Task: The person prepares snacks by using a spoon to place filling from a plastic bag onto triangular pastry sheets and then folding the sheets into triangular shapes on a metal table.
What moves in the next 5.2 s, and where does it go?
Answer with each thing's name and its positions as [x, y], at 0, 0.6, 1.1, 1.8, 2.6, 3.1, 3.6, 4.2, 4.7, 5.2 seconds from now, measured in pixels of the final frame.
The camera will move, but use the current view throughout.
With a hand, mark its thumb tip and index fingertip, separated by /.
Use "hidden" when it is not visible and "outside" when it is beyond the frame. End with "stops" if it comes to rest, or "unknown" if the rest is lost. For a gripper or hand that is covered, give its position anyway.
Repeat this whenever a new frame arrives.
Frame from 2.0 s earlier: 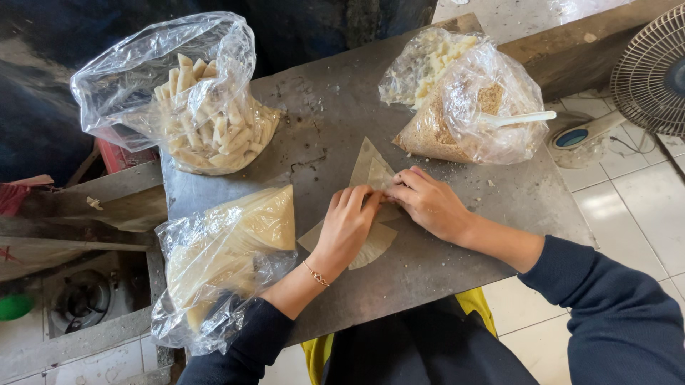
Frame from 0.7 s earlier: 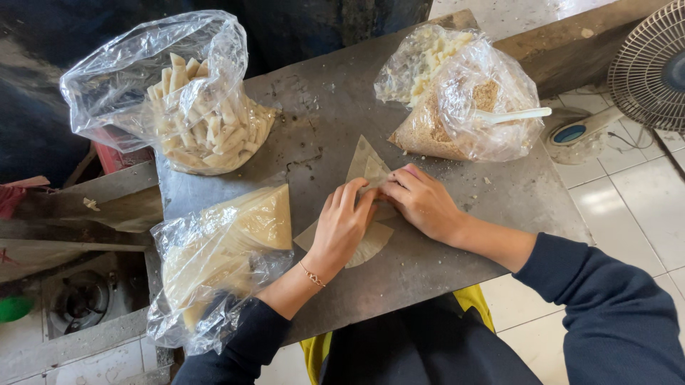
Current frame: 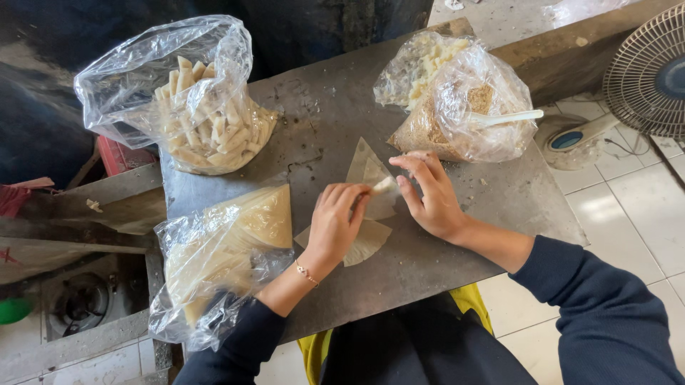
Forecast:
white plastic spoon: [506, 118] [506, 118] [499, 122] [490, 131] [524, 115] [449, 190] [399, 212] [404, 209] [534, 117] [499, 123]
triangular pastry sheet: [381, 186] [153, 64] hidden hidden hidden hidden hidden hidden hidden hidden
left hand: [365, 199]/[365, 189] [174, 91]/[155, 92] [369, 227]/[367, 219] [366, 226]/[367, 220] [368, 218]/[368, 210] [357, 227]/[359, 222] [350, 229]/[361, 219] [353, 226]/[365, 214] [359, 230]/[376, 214] [360, 230]/[375, 216]
right hand: [400, 178]/[394, 160] [397, 194]/[389, 180] [527, 124]/[523, 110] [514, 123]/[500, 126] [572, 121]/[560, 118] [497, 194]/[485, 190] [429, 227]/[419, 215] [437, 224]/[427, 212] [581, 139]/[565, 135] [516, 144]/[516, 125]

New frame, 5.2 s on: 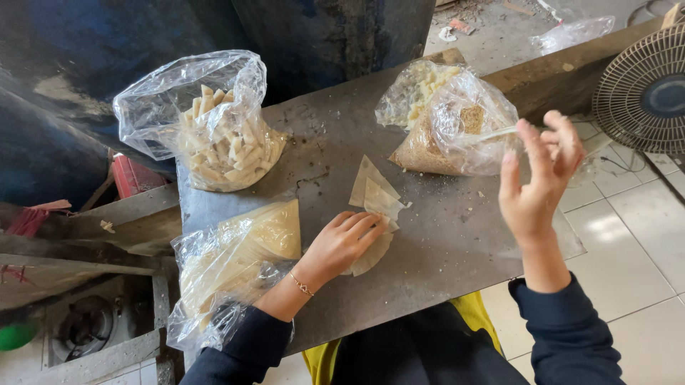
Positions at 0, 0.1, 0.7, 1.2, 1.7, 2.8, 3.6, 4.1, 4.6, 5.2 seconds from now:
left hand: [366, 237]/[380, 223] [367, 238]/[381, 222] [371, 237]/[377, 219] [373, 235]/[380, 210] [368, 236]/[383, 210] [378, 214]/[378, 206] [369, 217]/[376, 203] [369, 217]/[375, 203] [365, 217]/[374, 198] [366, 211]/[373, 198]
right hand: [509, 152]/[508, 135] [473, 175]/[466, 165] [396, 215]/[386, 204] [402, 213]/[383, 203] [405, 211]/[381, 196] [388, 206]/[386, 201] [390, 210]/[385, 200] [385, 205]/[383, 201] [386, 204]/[387, 198] [383, 209]/[384, 202]

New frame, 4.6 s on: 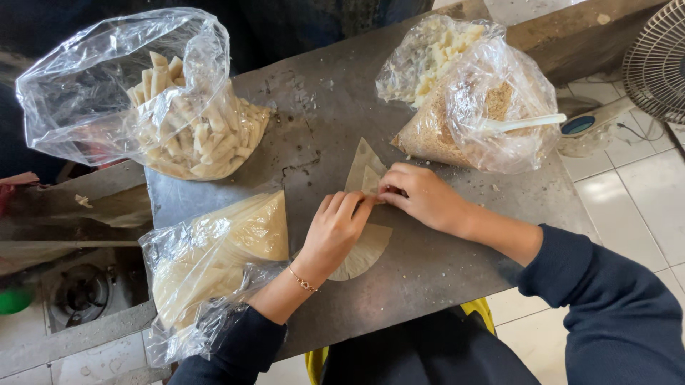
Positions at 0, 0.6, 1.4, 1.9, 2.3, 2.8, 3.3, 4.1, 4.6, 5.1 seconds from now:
triangular pastry sheet: [374, 190] [372, 190] [370, 191] [372, 189] [370, 190] [371, 190] [369, 187] [366, 180] [367, 178] [370, 186]
left hand: [358, 215]/[369, 194] [360, 209]/[368, 195] [359, 203]/[361, 192] [362, 205]/[366, 194] [365, 206]/[364, 196] [362, 202]/[363, 189] [361, 201]/[362, 186] [360, 202]/[361, 180] [359, 193]/[355, 174] [353, 201]/[356, 195]
right hand: [383, 198]/[384, 191] [380, 206]/[381, 197] [381, 195]/[371, 187] [380, 201]/[374, 190] [381, 198]/[375, 190] [385, 197]/[376, 187] [383, 191]/[373, 181] [378, 187]/[371, 177] [388, 170]/[377, 152] [389, 202]/[346, 183]

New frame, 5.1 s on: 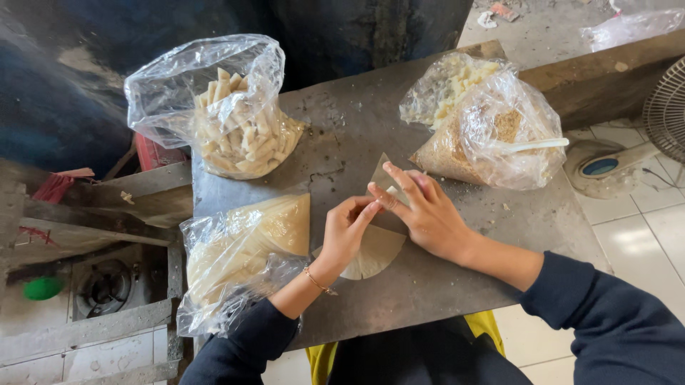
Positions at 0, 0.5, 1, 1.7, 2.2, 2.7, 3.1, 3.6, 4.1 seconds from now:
white plastic spoon: [530, 145] [530, 145] [530, 145] [530, 145] [526, 148] [513, 144] [514, 141] [550, 121] [477, 224]
triangular pastry sheet: [392, 192] [375, 192] [317, 171] hidden hidden hidden hidden hidden hidden
triangular pastry sheet: [384, 176] [384, 176] [384, 176] [384, 176] [391, 185] [415, 237] [417, 239] stops
left hand: [375, 205]/[378, 201] [363, 202]/[370, 201] [314, 187]/[298, 177] [374, 206]/[380, 193] [370, 202]/[379, 199] [409, 257]/[417, 249] [409, 272]/[409, 257] [407, 276]/[408, 261] [403, 279]/[396, 274]
right hand: [408, 207]/[372, 186] [417, 206]/[381, 194] [423, 204]/[398, 192] [540, 141]/[543, 119] [539, 148]/[546, 134] [541, 135]/[528, 134] [548, 130]/[531, 132] [600, 118]/[587, 116] [527, 222]/[511, 218]

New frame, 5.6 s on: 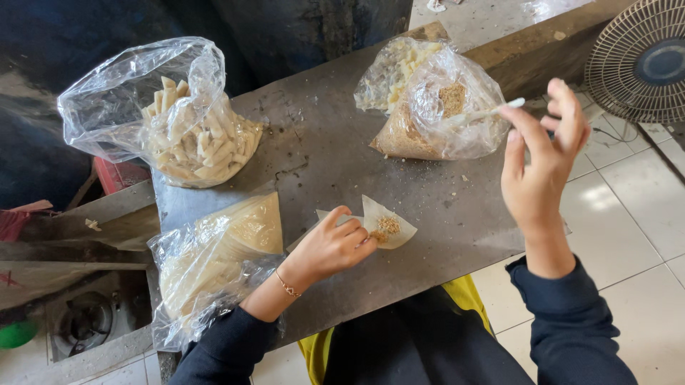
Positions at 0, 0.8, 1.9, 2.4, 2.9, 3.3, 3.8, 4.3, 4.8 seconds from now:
left hand: [363, 243]/[364, 243] [371, 242]/[379, 235] [380, 249]/[381, 239] [381, 256]/[381, 248] [381, 256]/[382, 249] [381, 256]/[383, 247] [386, 251]/[382, 245] [383, 247]/[386, 236] [378, 259]/[379, 249]
right hand: [512, 137]/[498, 128] [415, 234]/[417, 219] [400, 243]/[395, 220] [400, 257]/[396, 241] [400, 260]/[395, 242] [401, 263]/[399, 243] [409, 251]/[403, 239] [400, 237]/[407, 228] [399, 234]/[399, 228]

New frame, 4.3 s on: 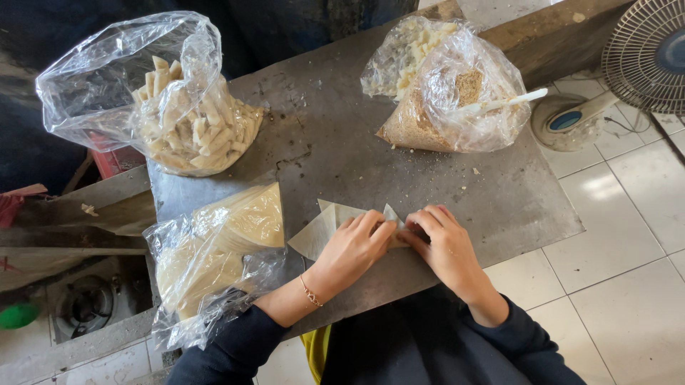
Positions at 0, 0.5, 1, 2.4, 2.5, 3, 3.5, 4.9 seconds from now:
triangular pastry sheet: [395, 228] [392, 229] [391, 224] [390, 222] [389, 222] [388, 222] [388, 221] [386, 214]
left hand: [385, 244]/[388, 233] [379, 256]/[381, 245] [378, 253]/[382, 245] [383, 251]/[386, 232] [382, 251]/[385, 229] [378, 248]/[387, 228] [383, 247]/[388, 227] [377, 234]/[377, 212]
right hand: [403, 233]/[410, 224] [402, 230]/[402, 224] [405, 241]/[401, 233] [417, 240]/[399, 230] [414, 239]/[400, 231] [407, 234]/[400, 229] [409, 230]/[402, 228] [402, 228]/[394, 216]

